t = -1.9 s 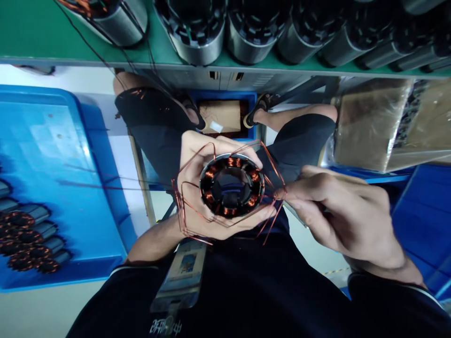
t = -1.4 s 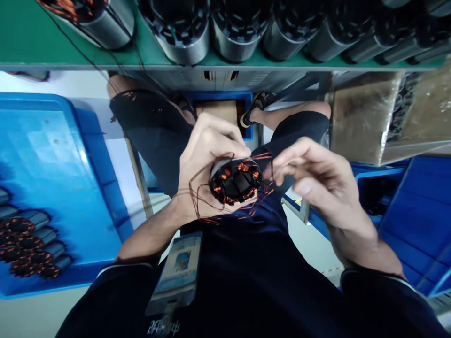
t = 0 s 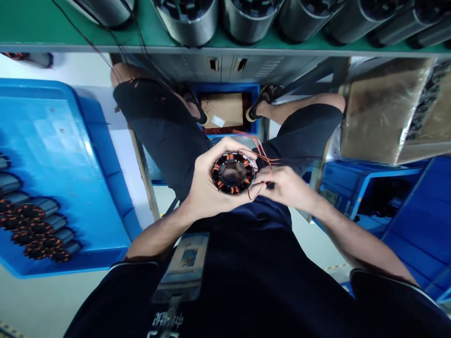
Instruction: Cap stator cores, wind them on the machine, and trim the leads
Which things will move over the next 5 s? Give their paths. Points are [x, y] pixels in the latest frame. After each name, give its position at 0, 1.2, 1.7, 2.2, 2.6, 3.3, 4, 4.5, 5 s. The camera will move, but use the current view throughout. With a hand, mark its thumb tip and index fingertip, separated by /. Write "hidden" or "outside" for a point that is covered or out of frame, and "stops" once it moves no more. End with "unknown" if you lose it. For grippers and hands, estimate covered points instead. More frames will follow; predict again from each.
copper-wound stator core: [233, 173] [238, 189] [255, 203] [245, 186] [265, 211] [268, 192] [292, 217] [192, 213] outside
left hand: [271, 197]/[255, 161] [284, 203]/[259, 164] [288, 236]/[269, 176] [255, 185]/[254, 170] [286, 236]/[279, 188] [275, 219]/[277, 174] [276, 213]/[272, 213] [209, 225]/[228, 193] [22, 175]/outside
right hand: [250, 190]/[258, 191] [272, 195]/[272, 195] [273, 215]/[268, 206] [276, 176]/[252, 136] [282, 198]/[289, 204] [284, 193]/[297, 202] [283, 228]/[295, 229] unknown

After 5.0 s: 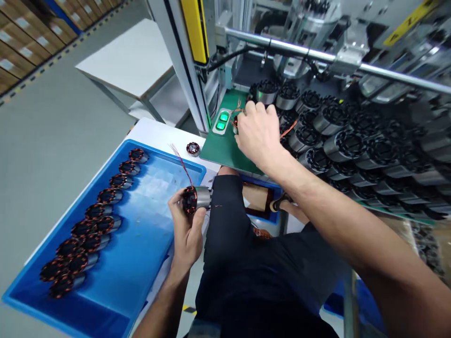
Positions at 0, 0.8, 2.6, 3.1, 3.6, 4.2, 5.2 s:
copper-wound stator core: [196, 199] [241, 154] [261, 159] stops
copper-wound stator core: [241, 123] [334, 165] [320, 231] [313, 234] [299, 224] [329, 236] [315, 251]
left hand: [201, 206]/[188, 190] [253, 159]/[236, 147] [341, 267]/[320, 222] [340, 260]/[321, 220] [331, 256]/[309, 212] [341, 235]/[338, 241] [341, 286]/[335, 249]
right hand: [242, 128]/[238, 126] [275, 206]/[286, 187] [337, 260]/[349, 230] [443, 280]/[418, 301] [369, 262]/[353, 248] [339, 267]/[345, 267] [317, 272]/[317, 272]

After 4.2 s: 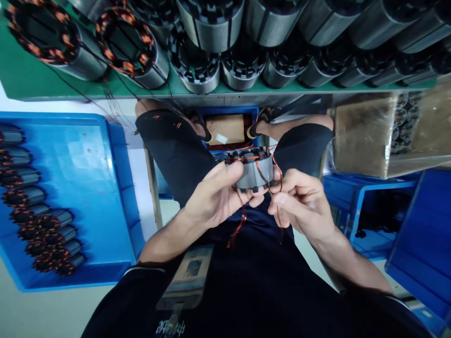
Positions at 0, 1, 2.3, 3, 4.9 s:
copper-wound stator core: [250, 169] [244, 189] [230, 177] [240, 194] [252, 196]
left hand: [255, 167]/[274, 166] [276, 214]/[267, 180] [271, 198]/[240, 157] [261, 198]/[255, 178] [254, 219]/[260, 187]
right hand: [271, 198]/[279, 196] [261, 200]/[262, 200] [264, 186]/[256, 185] [269, 166]/[257, 168] [268, 195]/[282, 206]

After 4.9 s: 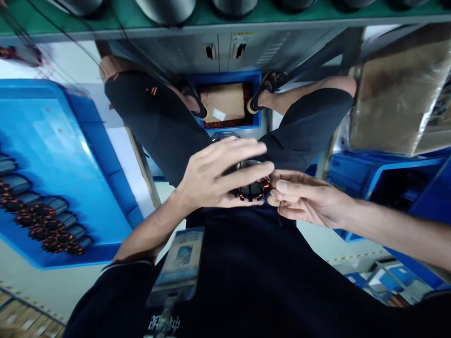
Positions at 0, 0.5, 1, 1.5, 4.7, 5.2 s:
copper-wound stator core: [250, 183] [258, 166] [257, 192] outside hidden hidden
copper-wound stator core: hidden hidden hidden hidden [181, 146] [201, 150]
left hand: [254, 207]/[261, 172] [260, 188]/[279, 166] [275, 207]/[268, 194] unknown
right hand: [270, 184]/[287, 194] [330, 191]/[295, 161] [288, 194]/[315, 206] [278, 147]/[263, 153] [282, 204]/[252, 219] [307, 175]/[287, 153]

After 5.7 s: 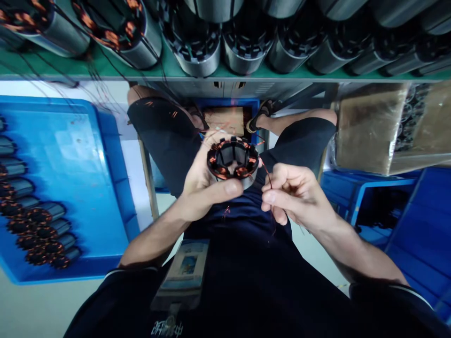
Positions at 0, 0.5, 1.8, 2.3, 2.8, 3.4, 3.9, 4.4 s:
copper-wound stator core: [233, 162] [241, 163] [240, 203] [237, 191] [242, 195] [246, 185] [246, 199] [267, 180]
left hand: [231, 177]/[238, 148] [245, 167]/[251, 158] [264, 222]/[260, 178] [269, 210]/[248, 159] [266, 212]/[248, 168] [263, 186]/[261, 168] [283, 215]/[264, 174] [262, 221]/[248, 189]
right hand: [260, 206]/[272, 196] [268, 226]/[278, 215] [305, 170]/[316, 161] [268, 202]/[264, 203] [289, 220]/[283, 197] [272, 185]/[241, 149] [286, 198]/[281, 208] [285, 183]/[294, 197]

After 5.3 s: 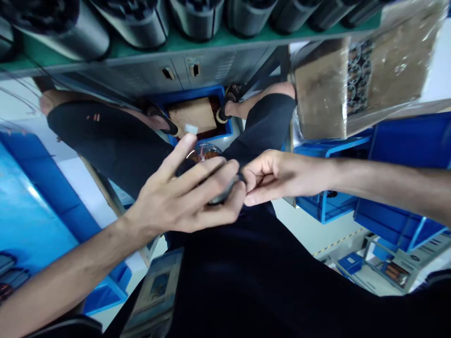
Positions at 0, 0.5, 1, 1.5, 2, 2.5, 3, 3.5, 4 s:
copper-wound stator core: [225, 185] [163, 193] [161, 178] [152, 165] [178, 173] [147, 155] [136, 157] [125, 160] [160, 146]
wire cutters with light blue handles: hidden hidden hidden hidden hidden hidden [189, 181] [195, 180] [196, 155]
left hand: [235, 195]/[234, 188] [149, 167]/[191, 185] [166, 177]/[162, 155] [157, 162]/[155, 146] [219, 183]/[193, 137] [167, 183]/[146, 164] unknown

